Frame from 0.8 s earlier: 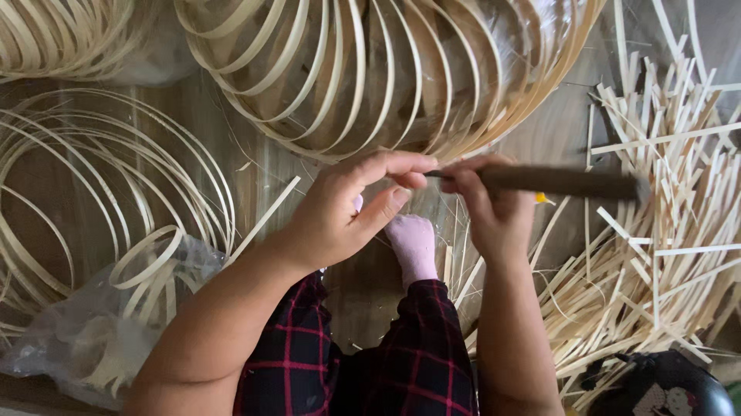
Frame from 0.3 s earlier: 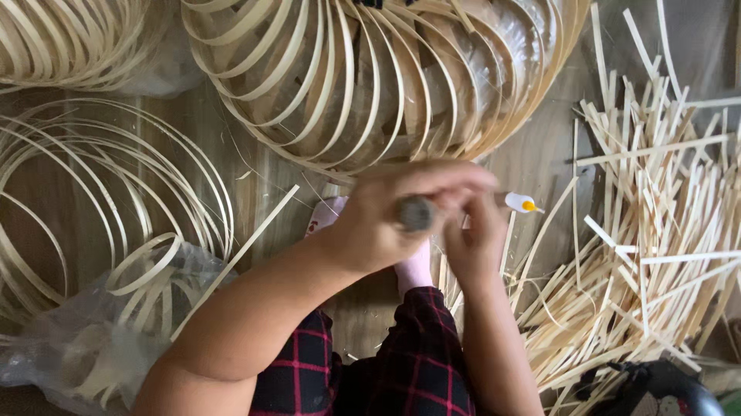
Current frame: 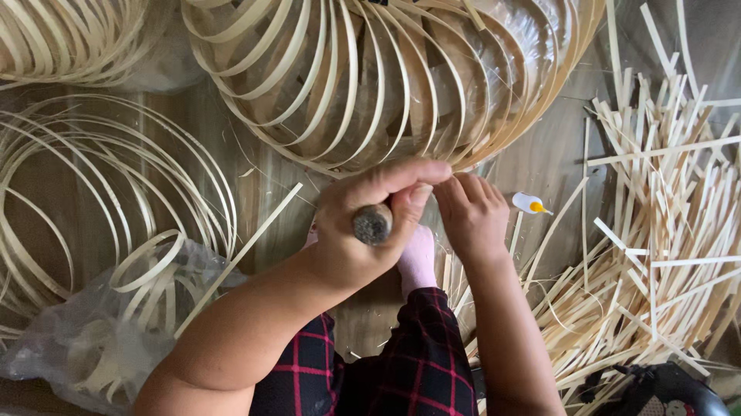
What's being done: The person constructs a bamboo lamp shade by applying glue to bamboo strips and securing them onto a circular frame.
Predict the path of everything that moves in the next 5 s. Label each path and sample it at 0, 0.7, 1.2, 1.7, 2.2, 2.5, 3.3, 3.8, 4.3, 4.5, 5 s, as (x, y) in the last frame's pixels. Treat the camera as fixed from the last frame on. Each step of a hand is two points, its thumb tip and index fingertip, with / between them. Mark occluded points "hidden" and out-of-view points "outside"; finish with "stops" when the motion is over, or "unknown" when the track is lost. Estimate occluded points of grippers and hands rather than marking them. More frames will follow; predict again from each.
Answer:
wooden-handled knife: (374, 220) (325, 212) (322, 206) (320, 208) (325, 212) (319, 214) (409, 244) (488, 257) (535, 246) (502, 244) (500, 242)
round bamboo lamp shade frame: (388, 75) (378, 81) (386, 86) (384, 89) (390, 100) (390, 102) (389, 103) (388, 109) (415, 106) stops
left hand: (427, 189)/(437, 172) (369, 170)/(377, 155) (367, 165)/(376, 155) (365, 171)/(372, 157) (370, 176)/(375, 157) (364, 178)/(369, 158) (456, 229)/(472, 213) (535, 280)/(561, 233) (403, 216)/(426, 185) (398, 210)/(426, 180) (395, 212)/(419, 184)
right hand: (439, 188)/(442, 183) (432, 183)/(440, 179) (431, 184)/(434, 178) (438, 182)/(426, 175) (436, 182)/(420, 174) (437, 183)/(424, 176) (431, 190)/(428, 177) (441, 188)/(438, 183) (521, 236)/(524, 238) (490, 242)/(502, 248) (489, 231)/(498, 222)

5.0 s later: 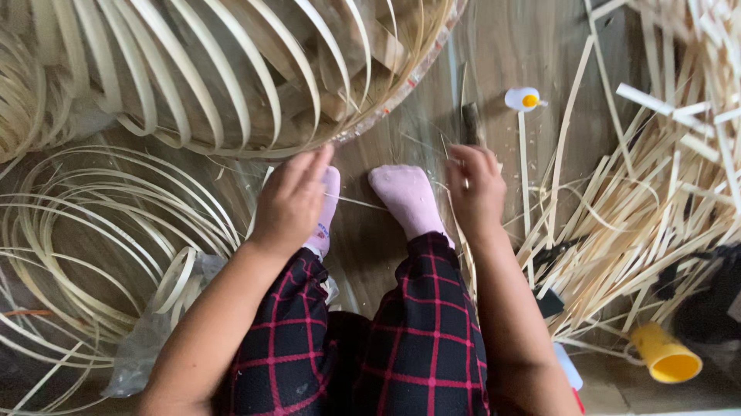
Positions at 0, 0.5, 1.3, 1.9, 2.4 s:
round bamboo lamp shade frame: (255, 64) (256, 71) (264, 67) outside outside
left hand: (322, 181)/(324, 146) (308, 183)/(308, 149) (306, 194)/(300, 162) (251, 173)/(227, 155) (298, 155)/(305, 141)
right hand: (449, 164)/(454, 151) (351, 152)/(336, 130) (344, 177)/(321, 156) (326, 191)/(312, 163) (456, 151)/(460, 136)

